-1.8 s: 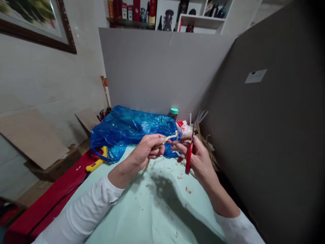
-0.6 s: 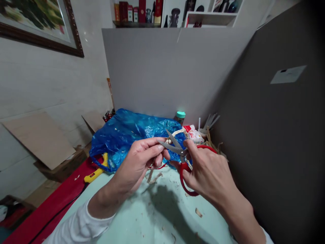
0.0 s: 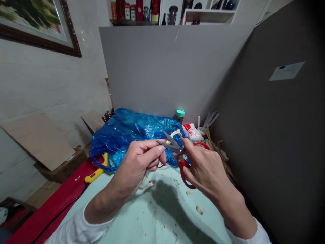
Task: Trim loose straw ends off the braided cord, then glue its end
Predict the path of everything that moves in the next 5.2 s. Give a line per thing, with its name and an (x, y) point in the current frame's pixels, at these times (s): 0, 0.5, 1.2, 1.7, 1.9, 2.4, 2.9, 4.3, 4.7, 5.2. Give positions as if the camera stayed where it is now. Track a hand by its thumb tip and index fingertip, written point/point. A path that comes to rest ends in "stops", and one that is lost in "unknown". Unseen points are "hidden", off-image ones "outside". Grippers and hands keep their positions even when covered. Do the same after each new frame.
red-handled scissors: (183, 153) (186, 153) (228, 147) (199, 157) (201, 155) (217, 150) (216, 149) (194, 153) (188, 152) (189, 161)
braided straw cord: (175, 134) (172, 145) (185, 145) (176, 164) (176, 164) (178, 156) (178, 152) (172, 155) (170, 158) (169, 167)
left hand: (167, 146)/(167, 162) (170, 150)/(175, 152) (165, 146)/(171, 146) (176, 158)/(168, 171) (177, 156)/(171, 171) (165, 156)/(163, 165) (161, 150)/(164, 155) (161, 153)/(160, 159) (162, 153)/(164, 156) (163, 148)/(157, 140)
right hand: (185, 157)/(182, 149) (184, 155)/(184, 156) (201, 152)/(211, 143) (176, 166)/(189, 154) (180, 164)/(191, 153) (193, 156)/(205, 148) (194, 159)/(202, 149) (177, 163)/(184, 150) (172, 162)/(179, 152) (171, 169)/(177, 157)

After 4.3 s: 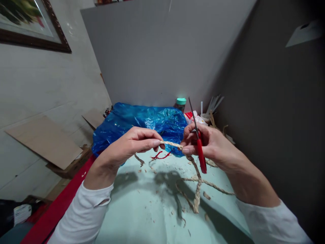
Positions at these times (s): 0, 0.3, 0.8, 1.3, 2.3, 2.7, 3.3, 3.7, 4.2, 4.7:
red-handled scissors: (198, 139) (192, 139) (193, 148) (189, 153) (182, 161) (185, 139) (184, 159) (186, 158) (180, 163) (182, 160)
braided straw cord: (174, 144) (172, 147) (172, 157) (176, 159) (179, 155) (175, 167) (152, 201) (150, 202) (140, 201) (136, 206)
left hand: (161, 142)/(161, 149) (163, 142)/(166, 146) (163, 138)/(156, 129) (160, 135)/(144, 122) (161, 135)/(154, 123) (165, 142)/(167, 143) (165, 174)/(168, 177) (168, 176)/(168, 172) (170, 171)/(165, 173) (170, 174)/(165, 178)
right hand: (180, 152)/(187, 138) (175, 151)/(182, 140) (174, 158)/(180, 146) unknown

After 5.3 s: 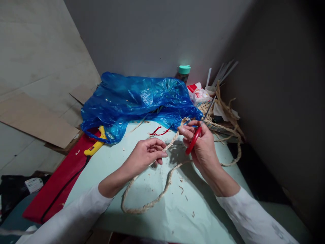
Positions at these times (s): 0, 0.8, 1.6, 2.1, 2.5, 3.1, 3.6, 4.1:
red-handled scissors: (199, 129) (172, 144) (173, 146) (172, 145) (178, 140) (187, 135) (185, 136) (169, 147)
braided straw cord: (142, 209) (146, 205) (146, 202) (147, 202) (148, 207) (155, 211) (168, 227) (143, 212)
left hand: (170, 154)/(167, 149) (158, 139)/(156, 140) (153, 138)/(157, 134) (158, 140)/(160, 137) (157, 139)/(157, 140) (160, 143)/(162, 151) (162, 144)/(162, 150) (153, 137)/(159, 136)
right hand: (181, 127)/(191, 125) (161, 151)/(171, 147) (172, 148)/(175, 142) (175, 149)/(173, 146) (170, 138)/(174, 142) (170, 137)/(171, 130) (170, 137)/(172, 135) (166, 151)/(169, 146)

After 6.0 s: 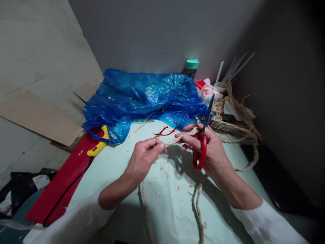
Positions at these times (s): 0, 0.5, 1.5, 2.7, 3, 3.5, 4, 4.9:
red-handled scissors: (203, 134) (203, 136) (202, 140) (207, 133) (175, 142) (150, 141) (63, 61) (97, 87)
braided straw cord: (173, 142) (174, 145) (173, 146) outside outside outside (154, 188) (176, 143)
left hand: (167, 144)/(167, 154) (172, 148)/(171, 157) (171, 146)/(174, 156) (132, 116)/(127, 121) (168, 139)/(165, 142) (154, 127)/(151, 135) (46, 57)/(49, 75) (91, 64)/(99, 90)
right hand: (182, 136)/(185, 130) (181, 137)/(185, 132) (176, 144)/(185, 137) (191, 131)/(196, 126) (175, 150)/(171, 134) (175, 157)/(165, 133) (212, 185)/(204, 172) (144, 158)/(146, 140)

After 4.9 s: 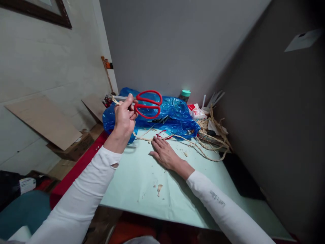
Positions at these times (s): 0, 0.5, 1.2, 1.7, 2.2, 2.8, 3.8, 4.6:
red-handled scissors: (138, 103) (154, 125) (172, 141) (181, 144) (187, 145) (189, 148) stops
braided straw cord: (175, 139) (164, 177) (159, 178) (165, 174) (170, 172) (179, 161) (182, 166) (176, 166)
left hand: (135, 92)/(134, 104) (155, 116)/(153, 123) (173, 139)/(168, 143) (161, 133)/(161, 142) (171, 146)/(170, 154) (170, 160)/(171, 163) (172, 157)/(182, 157) (178, 147)/(178, 158)
right hand: (149, 155)/(150, 143) (140, 223)/(126, 222) (173, 153)/(171, 141) (178, 153)/(176, 150) (183, 147)/(184, 147) (218, 133)/(214, 131) (192, 150)/(191, 154) (184, 144)/(180, 144)

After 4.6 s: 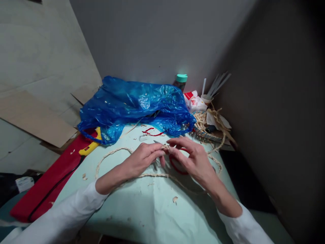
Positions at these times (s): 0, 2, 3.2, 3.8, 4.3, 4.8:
red-handled scissors: (175, 157) hidden (167, 163) (172, 154) stops
braided straw cord: (161, 176) (146, 175) (154, 178) (153, 180) (148, 182) (111, 193)
left hand: (165, 151)/(164, 164) (139, 127)/(142, 134) (157, 152)/(156, 157) (140, 126)/(141, 133) (125, 119)/(126, 124) (132, 121)/(136, 127)

